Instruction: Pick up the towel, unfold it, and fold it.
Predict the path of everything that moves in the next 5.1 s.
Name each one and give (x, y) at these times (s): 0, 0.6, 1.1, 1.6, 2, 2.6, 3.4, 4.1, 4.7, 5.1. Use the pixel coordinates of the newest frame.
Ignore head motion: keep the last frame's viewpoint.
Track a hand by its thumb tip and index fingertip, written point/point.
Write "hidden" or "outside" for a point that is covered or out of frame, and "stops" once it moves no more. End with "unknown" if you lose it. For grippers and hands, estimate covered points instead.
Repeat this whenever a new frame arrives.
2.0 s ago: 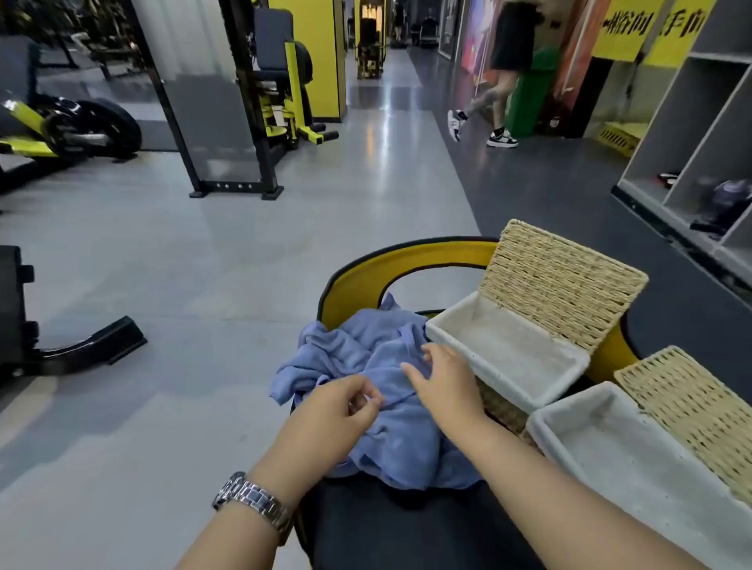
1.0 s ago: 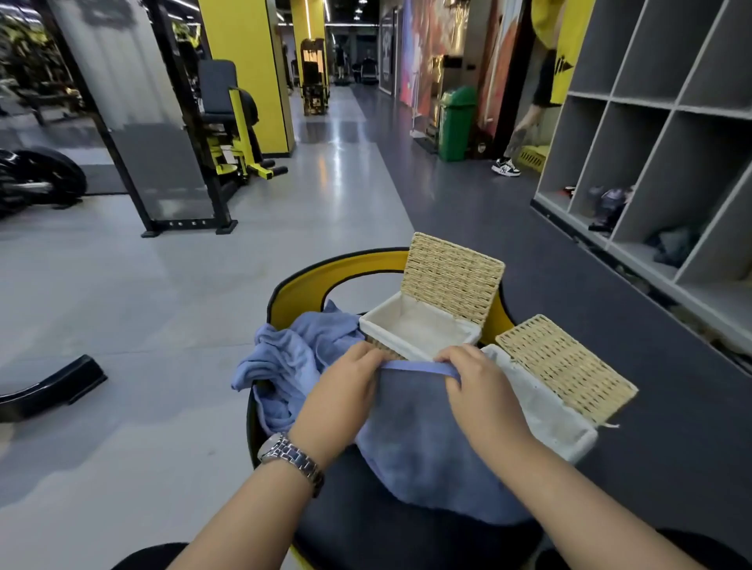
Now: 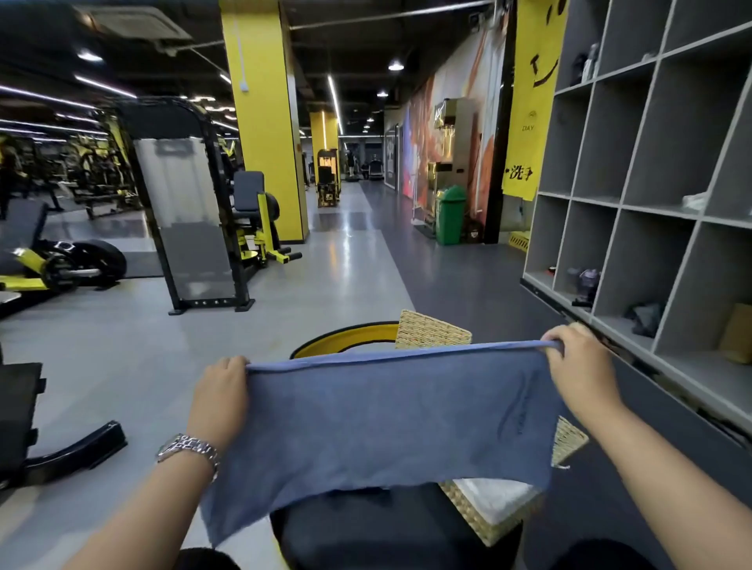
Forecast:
blue towel: (388, 421) (411, 452) (390, 485) (391, 484) (407, 478) (401, 439) (402, 456) (413, 451) (401, 454) (409, 495)
left hand: (232, 386)/(242, 380) (245, 412)/(243, 423) (336, 381)/(341, 392) (378, 387)/(398, 386) (383, 404)/(388, 395) (368, 464)/(365, 460) (324, 425)/(342, 415) (316, 416)/(311, 428) (320, 383)/(314, 393) (292, 420)/(292, 421)
right hand: (552, 349)/(543, 349) (574, 367)/(576, 385) (452, 372)/(448, 378) (392, 384)/(385, 385) (388, 393)/(382, 385) (417, 343)/(408, 337) (481, 360)/(473, 346) (479, 364)/(469, 356) (491, 367)/(485, 365) (507, 384)/(493, 379)

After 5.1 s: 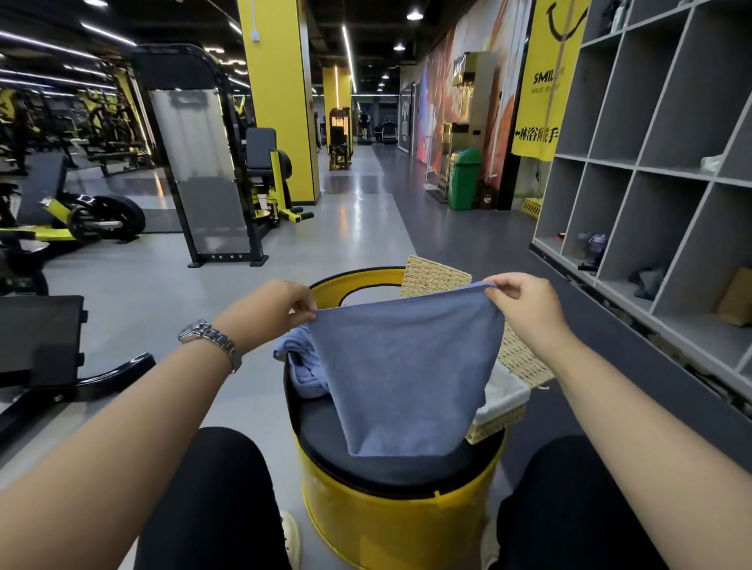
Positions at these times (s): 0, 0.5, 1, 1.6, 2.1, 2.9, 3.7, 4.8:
blue towel: (405, 371) (384, 401) (366, 373) (371, 401) (364, 410) (361, 400) (391, 413) (381, 402)
left hand: (313, 313)/(312, 315) (302, 320)/(307, 321) (310, 334)/(313, 336) (317, 431)/(324, 429) (311, 428)/(312, 434) (328, 411)/(315, 410) (406, 459)/(400, 462) (347, 415)/(358, 402)
right hand: (492, 291)/(480, 286) (461, 322)/(456, 311) (418, 329)/(413, 329) (439, 411)/(430, 416) (419, 409)/(409, 410) (344, 377)/(335, 378) (419, 412)/(421, 409) (420, 407)/(405, 395)

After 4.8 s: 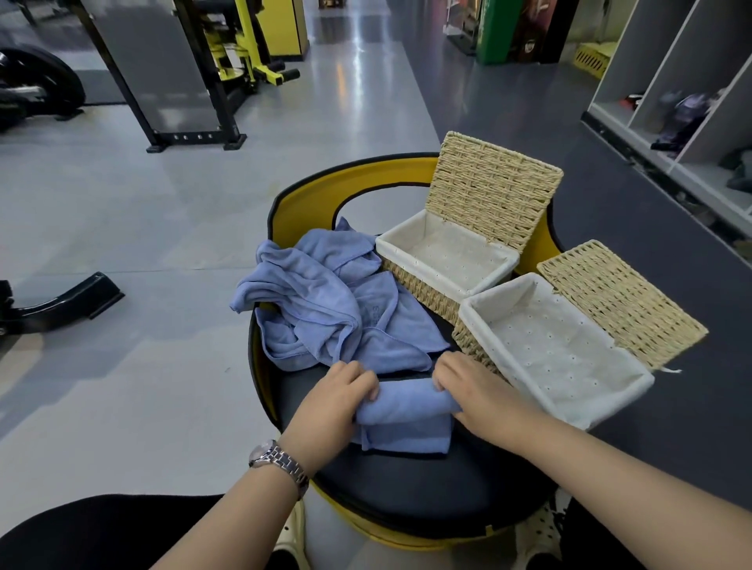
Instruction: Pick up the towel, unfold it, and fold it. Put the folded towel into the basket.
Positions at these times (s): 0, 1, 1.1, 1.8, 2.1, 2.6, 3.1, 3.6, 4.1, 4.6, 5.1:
blue towel: (405, 413) (476, 372) (516, 332) (522, 315) (515, 323) (496, 321) (528, 325) stops
blue towel: (308, 300) (308, 300) (308, 300) (308, 300) (308, 300) (308, 300) (308, 300) (372, 275) (461, 321) (474, 321) (477, 288)
left hand: (350, 416)/(367, 400) (463, 398)/(450, 372) (505, 357)/(487, 331) (512, 316)/(499, 302) (485, 314)/(484, 311) (419, 318)/(412, 322) (333, 355)/(324, 356) (354, 299)/(343, 282) (491, 253)/(456, 258) (317, 241)/(324, 244) (178, 240)/(221, 227)
right hand: (467, 404)/(444, 391) (514, 377)/(490, 354) (551, 340)/(523, 312) (552, 318)/(527, 295) (551, 314)/(537, 317) (508, 306)/(506, 313) (402, 343)/(415, 351) (443, 205)/(429, 215) (547, 202)/(532, 220) outside outside

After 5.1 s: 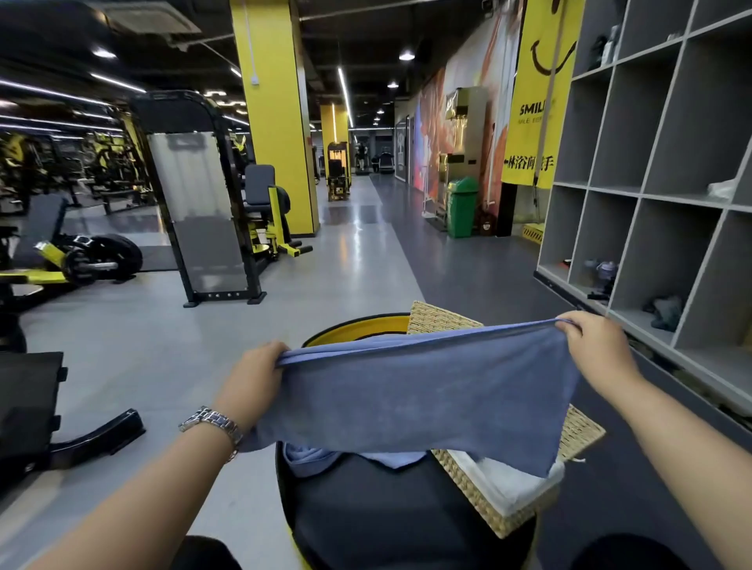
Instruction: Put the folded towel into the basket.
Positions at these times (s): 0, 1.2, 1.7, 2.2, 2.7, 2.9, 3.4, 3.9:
blue towel: (423, 394) (415, 470) (384, 467) (414, 462) (433, 433) (438, 434) (456, 428) (432, 440)
left hand: (273, 367)/(293, 361) (363, 380)/(347, 404) (385, 368)/(399, 372) (387, 407)/(395, 394) (386, 472)/(407, 441) (397, 478)/(426, 439) (434, 466)/(444, 442) (348, 425)/(350, 426)
right hand: (566, 324)/(554, 326) (470, 363)/(488, 376) (396, 374)/(393, 373) (411, 369)/(400, 365) (456, 338)/(445, 329) (454, 343)/(445, 333) (457, 345)/(447, 336) (488, 348)/(481, 341)

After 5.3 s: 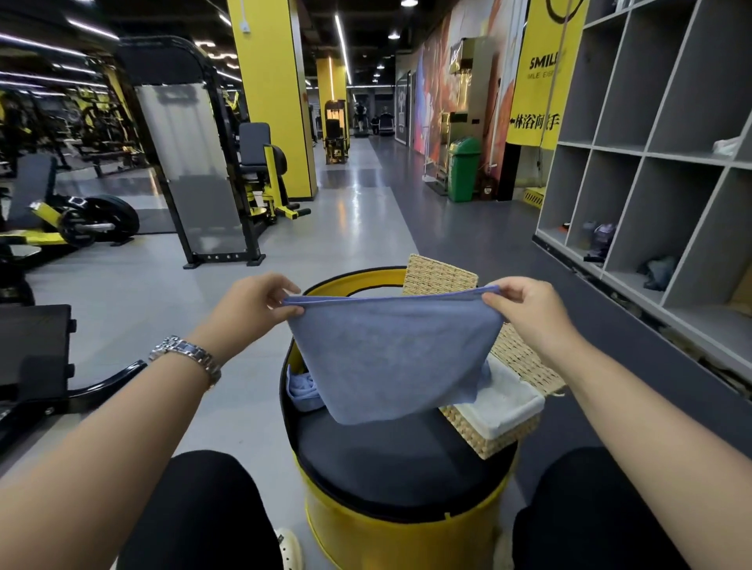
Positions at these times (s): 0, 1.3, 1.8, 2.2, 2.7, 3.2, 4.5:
blue towel: (394, 353) (367, 401) (370, 420) (361, 418) (345, 433) (390, 409) (394, 443)
left hand: (301, 309)/(297, 297) (302, 403)/(307, 395) (291, 453)/(318, 438) (307, 428)/(302, 435) (311, 453)/(296, 444) (362, 407)/(358, 400) (369, 430)/(361, 422)
right hand: (485, 298)/(480, 294) (438, 380)/(426, 379) (452, 443)/(442, 446) (408, 414)/(402, 416) (311, 399)/(296, 405) (394, 379)/(385, 381) (409, 426)/(404, 406)

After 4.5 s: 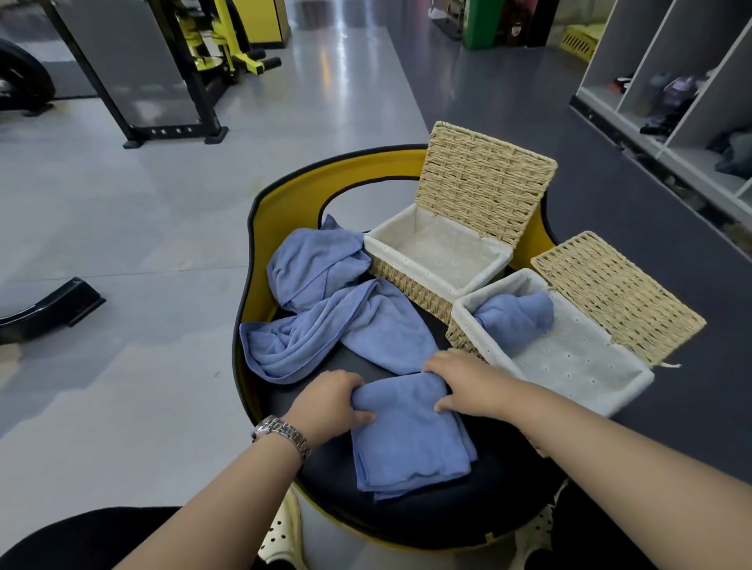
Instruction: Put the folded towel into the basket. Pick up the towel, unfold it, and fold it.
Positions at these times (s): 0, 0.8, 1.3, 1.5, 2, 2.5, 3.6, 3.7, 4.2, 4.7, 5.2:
blue towel: (410, 433) (413, 430) (491, 360) (540, 332) (526, 348) (520, 353) (560, 342) (560, 342) (560, 342) (560, 342) hidden
blue towel: (341, 328) (341, 328) (341, 328) (341, 328) (341, 328) (341, 328) (334, 324) (328, 323) (321, 356) (424, 350) (465, 326)
left hand: (373, 416)/(360, 404) (392, 452)/(380, 413) (477, 394)/(472, 355) (532, 350)/(533, 311) (521, 355)/(516, 333) (505, 344)/(497, 335) (318, 361)/(329, 357) (329, 356)/(341, 349) (411, 337)/(441, 305) (433, 363)/(397, 363) (275, 315)/(286, 317)
right hand: (433, 408)/(424, 373) (449, 441)/(426, 379) (546, 355)/(519, 331) (589, 338)/(573, 321) (573, 335)/(554, 325) (577, 322)/(558, 322) (419, 345)/(417, 349) (417, 341)/(414, 344) (445, 328)/(422, 301) (499, 300)/(480, 303) (684, 211)/(659, 207)

